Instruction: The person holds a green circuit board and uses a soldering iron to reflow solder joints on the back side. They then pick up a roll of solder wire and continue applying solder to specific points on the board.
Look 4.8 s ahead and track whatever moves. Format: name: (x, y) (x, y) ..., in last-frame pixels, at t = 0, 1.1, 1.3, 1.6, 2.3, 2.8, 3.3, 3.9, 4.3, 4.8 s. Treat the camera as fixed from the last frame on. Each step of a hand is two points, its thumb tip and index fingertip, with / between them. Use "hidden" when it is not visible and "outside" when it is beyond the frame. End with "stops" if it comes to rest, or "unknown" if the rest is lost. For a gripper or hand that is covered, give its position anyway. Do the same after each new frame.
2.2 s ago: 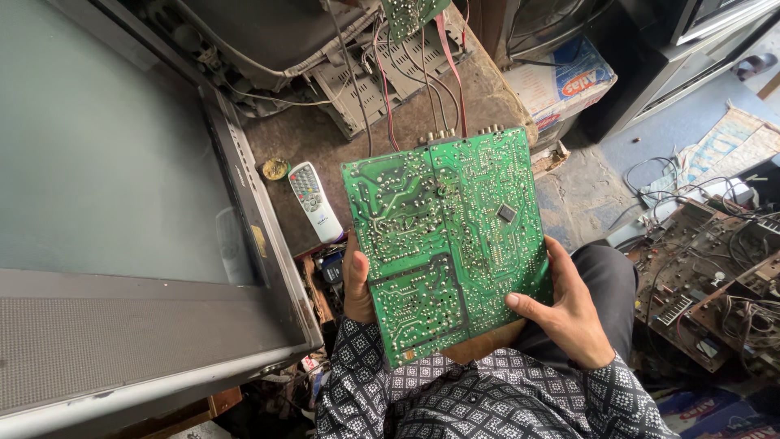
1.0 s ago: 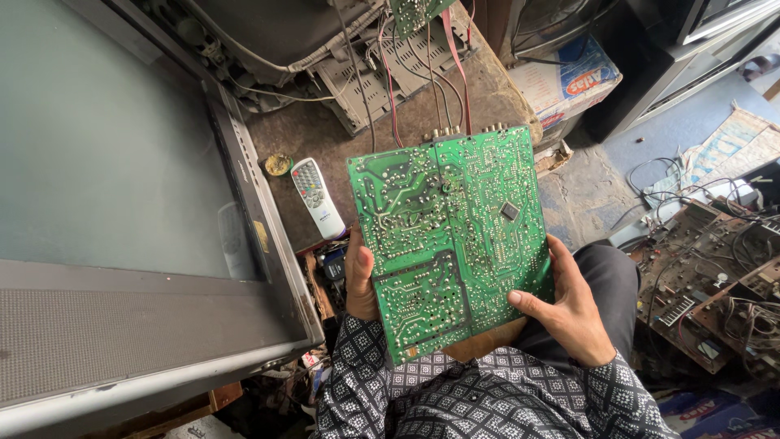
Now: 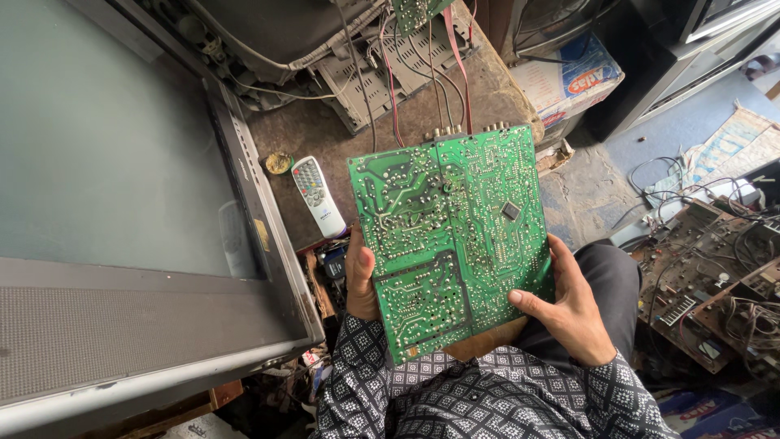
large green circuit board: (453, 238) (450, 235) (449, 237) (446, 238) (445, 237) (444, 237) (443, 238) (443, 239) (433, 237) (410, 245)
left hand: (364, 250)/(384, 207) (360, 245)/(379, 203) (359, 247)/(378, 203) (355, 250)/(374, 205) (352, 248)/(374, 205) (352, 248)/(373, 205) (351, 250)/(373, 208) (351, 250)/(371, 208) (355, 248)/(361, 204) (334, 251)/(343, 214)
right hand: (510, 296)/(542, 235) (507, 292)/(539, 232) (505, 295)/(537, 233) (504, 296)/(534, 235) (502, 295)/(535, 234) (500, 296)/(532, 234) (500, 298)/(532, 235) (500, 297)/(532, 236) (492, 274)/(516, 231) (527, 254)/(535, 239)

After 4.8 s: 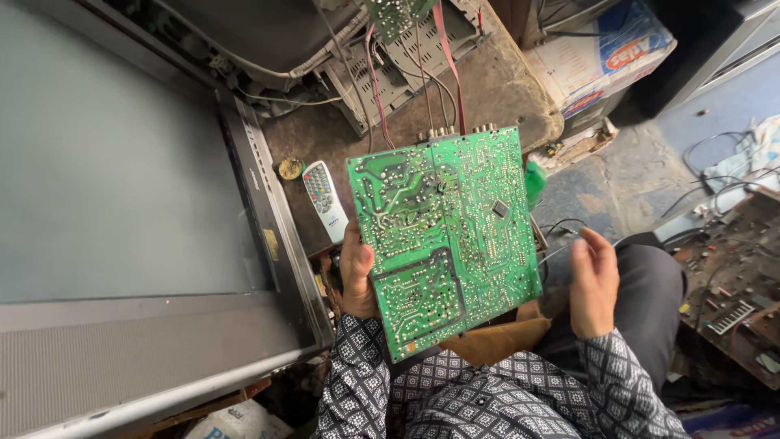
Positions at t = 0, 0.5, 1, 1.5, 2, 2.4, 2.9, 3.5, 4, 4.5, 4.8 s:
large green circuit board: (445, 237) (449, 247) (458, 241) (461, 237) (476, 235) (475, 228) (478, 215) (477, 210) (475, 206) stops
yellow-handled soldering iron: hidden hidden hidden hidden (592, 264) (646, 261) (531, 266) (518, 260) stops
left hand: (366, 246)/(376, 205) (375, 257)/(380, 219) (389, 261)/(388, 226) (393, 256)/(393, 222) (407, 244)/(409, 209) (411, 240)/(413, 202) (414, 234)/(415, 195) (413, 230)/(413, 190) (413, 224)/(416, 185) stops
right hand: (574, 241)/(583, 224) (472, 240)/(482, 226) (461, 241)/(468, 226) (458, 236)/(462, 218) (592, 267)/(598, 245) (642, 309)/(668, 269) (539, 290)/(549, 267) (528, 284)/(534, 256) (525, 283)/(529, 256) (527, 282)/(533, 260) (527, 280)/(534, 261)

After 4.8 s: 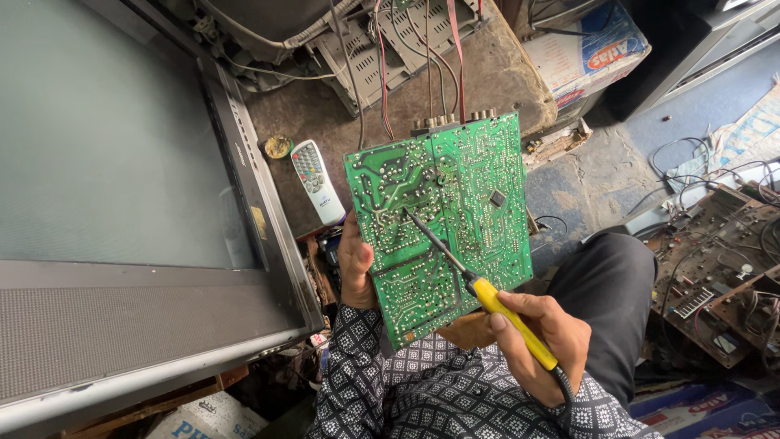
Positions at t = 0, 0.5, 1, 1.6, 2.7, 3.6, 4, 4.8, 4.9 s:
large green circuit board: (441, 224) (441, 224) (440, 226) (439, 231) (439, 234) stops
yellow-handled soldering iron: (483, 291) (480, 293) (520, 288) (488, 302) (488, 301) (484, 294) (485, 288) (480, 298) (481, 301)
left hand: (368, 248)/(373, 198) (366, 249)/(374, 198) (366, 247)/(372, 199) (362, 254)/(365, 206) (362, 255)/(370, 208) (363, 257)/(374, 222) stops
right hand: (497, 318)/(506, 296) (492, 320)/(503, 298) (539, 315)/(547, 296) (506, 324)/(510, 305) (509, 322)/(508, 305) (516, 313)/(508, 297) (521, 300)/(505, 291) (501, 327)/(503, 304) (498, 330)/(501, 306)

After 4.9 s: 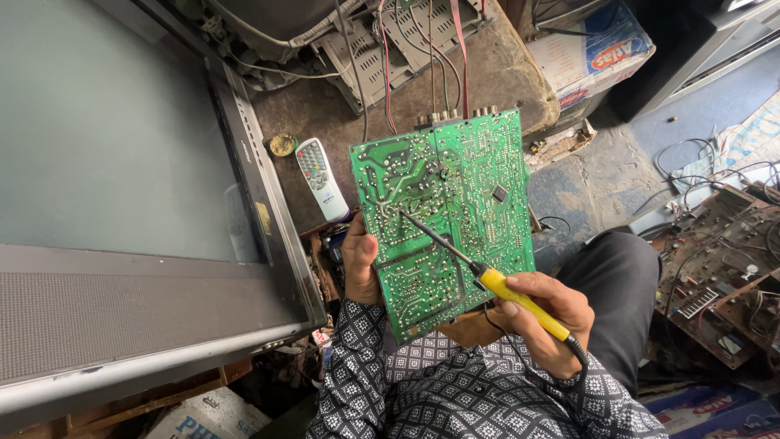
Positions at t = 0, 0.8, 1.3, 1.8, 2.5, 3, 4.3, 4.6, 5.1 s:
yellow-handled soldering iron: (490, 278) (507, 269) (493, 276) stops
right hand: (507, 305)/(510, 281) (530, 295)/(529, 272) (516, 300)/(515, 277) (516, 299)/(515, 276) (512, 297)/(513, 274) (504, 302)/(506, 278) stops

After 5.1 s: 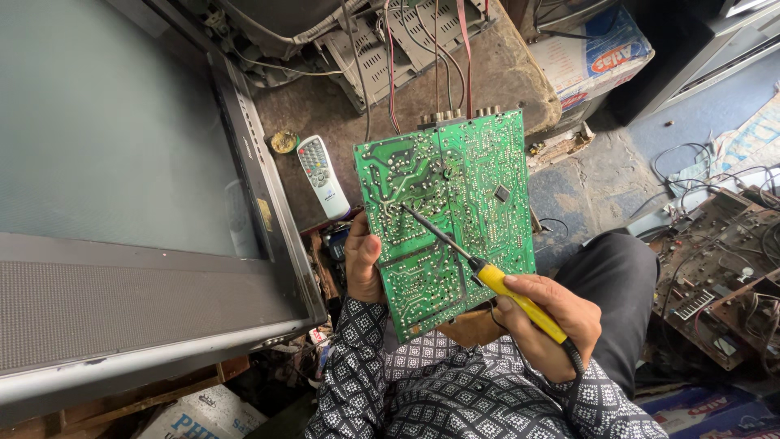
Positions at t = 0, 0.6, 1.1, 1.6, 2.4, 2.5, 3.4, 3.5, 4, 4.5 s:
yellow-handled soldering iron: (489, 276) (490, 270) (511, 273) (492, 273) (487, 279) (487, 278) (488, 280) (488, 280) (487, 281) (524, 274)
right hand: (504, 298)/(509, 276) (510, 295)/(512, 270) (533, 299)/(531, 274) (508, 295)/(511, 271) (506, 305)/(508, 281) (508, 304)/(508, 281) (506, 304)/(508, 282) (505, 303)/(509, 281) (505, 304)/(509, 282) (540, 297)/(544, 275)

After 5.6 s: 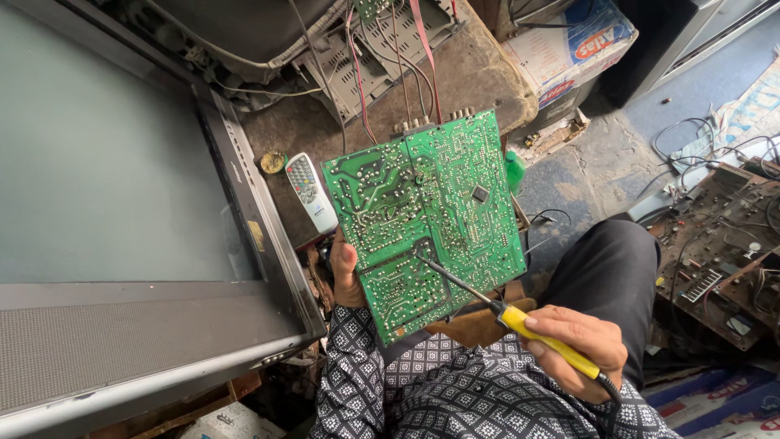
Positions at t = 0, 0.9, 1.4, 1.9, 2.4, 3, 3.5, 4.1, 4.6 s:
yellow-handled soldering iron: (512, 317) (502, 303) (514, 306) (504, 311) (512, 307) (489, 275) (521, 288) (508, 280) (492, 256)
left hand: (347, 249)/(367, 206) (341, 261)/(361, 218) (333, 259)/(362, 220) (334, 258)/(358, 217) (339, 260)/(359, 220) (361, 255)/(372, 219) (367, 251)/(374, 213) (354, 252)/(369, 215) (354, 253)/(368, 214)
right hand: (531, 337)/(531, 317) (516, 327)/(523, 302) (531, 328)/(536, 303) (525, 333)/(526, 307) (539, 328)/(533, 305) (517, 295)/(508, 271) (548, 308)/(543, 283) (530, 299)/(531, 278) (509, 276)/(511, 255)

